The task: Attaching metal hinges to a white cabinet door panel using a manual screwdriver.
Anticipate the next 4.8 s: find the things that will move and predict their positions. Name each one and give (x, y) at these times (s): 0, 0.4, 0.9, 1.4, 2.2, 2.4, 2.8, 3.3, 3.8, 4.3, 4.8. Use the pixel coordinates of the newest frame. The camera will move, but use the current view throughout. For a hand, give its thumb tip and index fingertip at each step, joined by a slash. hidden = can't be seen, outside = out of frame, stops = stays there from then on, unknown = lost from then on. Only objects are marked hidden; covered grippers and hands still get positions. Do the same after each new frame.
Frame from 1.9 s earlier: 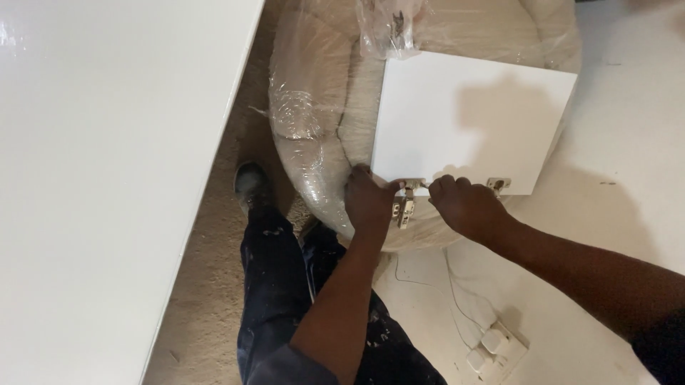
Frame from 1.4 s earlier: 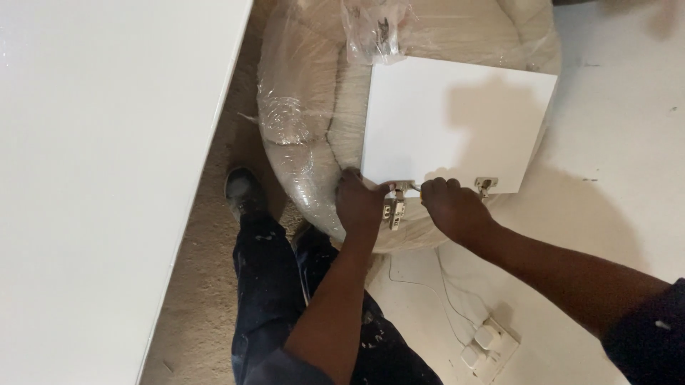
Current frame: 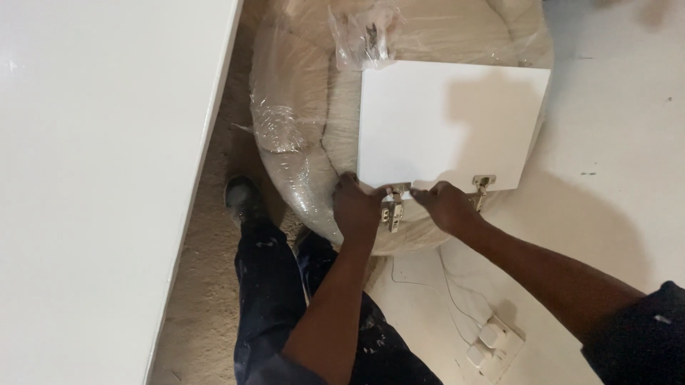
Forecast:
yellow and black screwdriver: (422, 192) (423, 196) (420, 194) (419, 195) (438, 223) (441, 222) (433, 226) (428, 227) (412, 219) (404, 209) (407, 209)
left hand: (389, 187)/(357, 182) (388, 188)/(356, 181) (387, 188)/(357, 181) (387, 190)/(357, 183) (397, 209)/(398, 202) (403, 212)/(404, 200) (401, 215)/(402, 207) (400, 212)/(401, 209) (395, 198)/(397, 202) (396, 192)/(391, 203) (396, 197)/(389, 210)
right hand: (413, 191)/(430, 202) (415, 187)/(422, 204) (409, 196)/(426, 202) (407, 201)/(425, 204) (425, 231)/(428, 218) (429, 226)/(432, 208) (426, 233)/(426, 210) (420, 235)/(425, 212) (410, 230)/(416, 212) (402, 215)/(411, 209) (406, 222)/(412, 203)

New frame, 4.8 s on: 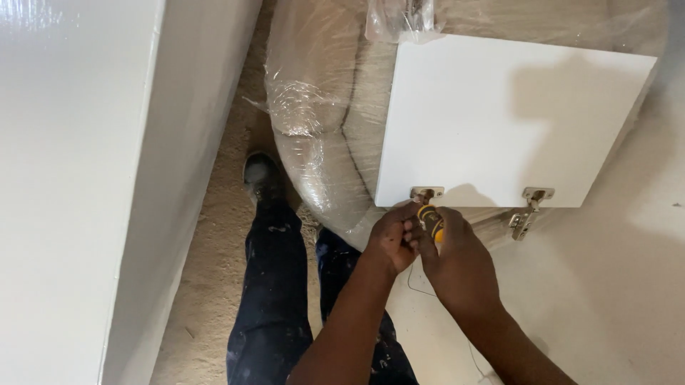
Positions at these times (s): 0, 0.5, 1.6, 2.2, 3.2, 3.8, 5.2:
yellow and black screwdriver: (431, 220) (427, 217) (429, 212) (420, 207) (418, 207) (422, 213) (418, 206)
left hand: (422, 201)/(411, 215) (424, 202)/(413, 216) (424, 208)/(415, 218) (359, 183)/(368, 188) (390, 185)/(369, 197) (394, 186)/(376, 194) (393, 187)/(377, 196)
right hand: (427, 235)/(439, 212) (433, 224)/(444, 240) (431, 227)/(442, 221) (430, 229)/(439, 214) (412, 217)/(431, 220) (420, 199)/(420, 219) (414, 218)/(431, 213)

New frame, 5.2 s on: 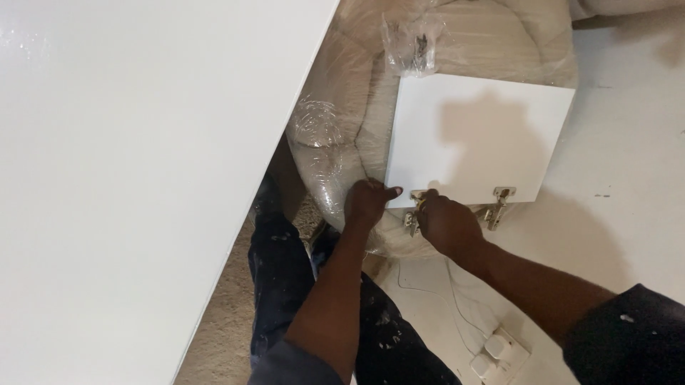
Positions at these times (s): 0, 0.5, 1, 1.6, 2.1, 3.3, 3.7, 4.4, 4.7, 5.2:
yellow and black screwdriver: (422, 203) (421, 202) (420, 202) (420, 204) (430, 210) (420, 206) (420, 203) (420, 201) (441, 207) (480, 218)
left hand: (399, 190)/(386, 198) (400, 188)/(387, 197) (399, 191)/(385, 201) (399, 192)/(385, 201) (399, 192)/(384, 200) (398, 191)/(385, 202) (397, 191)/(385, 204) (396, 191)/(387, 205) (396, 192)/(390, 202) (438, 214)/(448, 204)
right hand: (420, 213)/(431, 209) (425, 209)/(429, 207) (418, 218)/(429, 213) (422, 217)/(432, 213) (413, 215)/(431, 209) (417, 199)/(419, 215) (416, 211)/(428, 206) (411, 203)/(421, 205) (409, 218)/(415, 209) (473, 217)/(468, 214)

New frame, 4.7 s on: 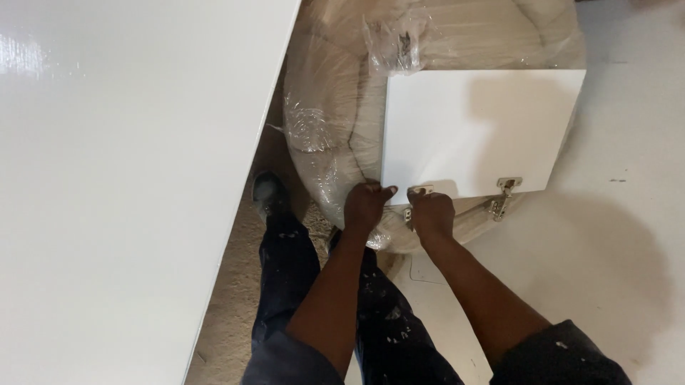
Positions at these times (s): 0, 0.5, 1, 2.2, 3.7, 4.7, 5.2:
yellow and black screwdriver: (437, 204) (475, 214) (535, 232) (548, 227) (539, 197) (548, 193) (547, 189)
left hand: (393, 190)/(389, 199) (435, 210)/(446, 200) (502, 194)/(505, 193) (525, 198)/(522, 198) (516, 192)/(522, 183) (520, 192)/(527, 188) (525, 188)/(529, 189)
right hand: (410, 214)/(416, 205) (467, 214)/(463, 210) (527, 234)/(533, 220) (540, 227)/(543, 221) (535, 205)/(537, 188) (546, 204)/(562, 176) (552, 191)/(558, 196)

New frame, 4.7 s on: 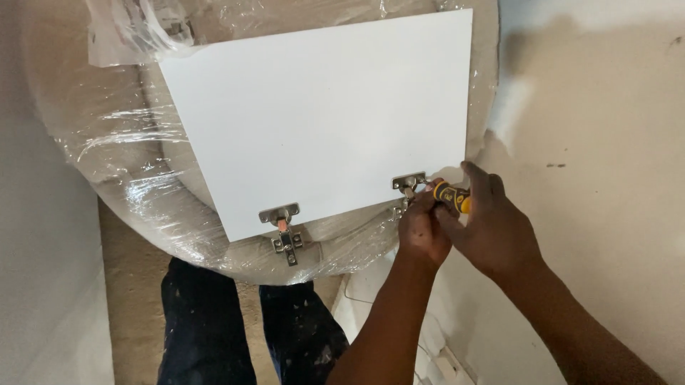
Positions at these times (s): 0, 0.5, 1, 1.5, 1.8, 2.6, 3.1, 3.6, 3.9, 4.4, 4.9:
yellow and black screwdriver: (449, 195) (449, 189) (447, 192) (436, 193) (444, 187) (440, 187) (435, 182) (433, 188) (429, 186) stops
left hand: (435, 188)/(443, 182) (435, 184)/(440, 186) (436, 186)/(445, 180) (431, 182)/(437, 188) (405, 185)/(429, 202) (395, 190)/(402, 214) (395, 191)/(401, 217) (397, 189)/(402, 218) (392, 195)/(397, 225) (395, 191)/(398, 219) (393, 193)/(395, 224)
right hand: (444, 212)/(470, 168) (450, 193)/(470, 194) (440, 198)/(466, 189) (441, 213)/(456, 200) (437, 198)/(452, 185) (431, 177)/(433, 193) (426, 179)/(445, 189) (428, 185)/(436, 199) (433, 200)/(443, 187) (442, 200)/(445, 182) (435, 200)/(437, 187)

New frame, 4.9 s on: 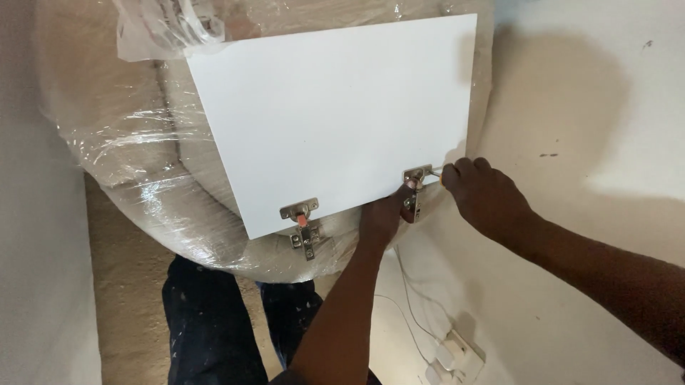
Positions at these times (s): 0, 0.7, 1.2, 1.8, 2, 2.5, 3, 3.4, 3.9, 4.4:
yellow and black screwdriver: (444, 178) (450, 178) (448, 177) (448, 175) (448, 177) (458, 179) (439, 224) (438, 226) (453, 225) (454, 217)
left hand: (413, 186)/(416, 215) (413, 183)/(417, 214) (412, 182)/(417, 214) (414, 183)/(416, 216) (416, 180)/(421, 206) (402, 222)/(411, 216) (418, 238)/(422, 191) (428, 242)/(432, 211) (425, 210)/(425, 200) (414, 192)/(417, 191)
right hand: (455, 191)/(454, 179) (439, 184)/(456, 180) (442, 186)/(459, 183) (437, 181)/(448, 179) (440, 172)/(446, 184) (451, 185)/(456, 189) (418, 226)/(416, 219) (425, 232)/(419, 231) (436, 207)/(435, 205) (455, 227)/(457, 202)

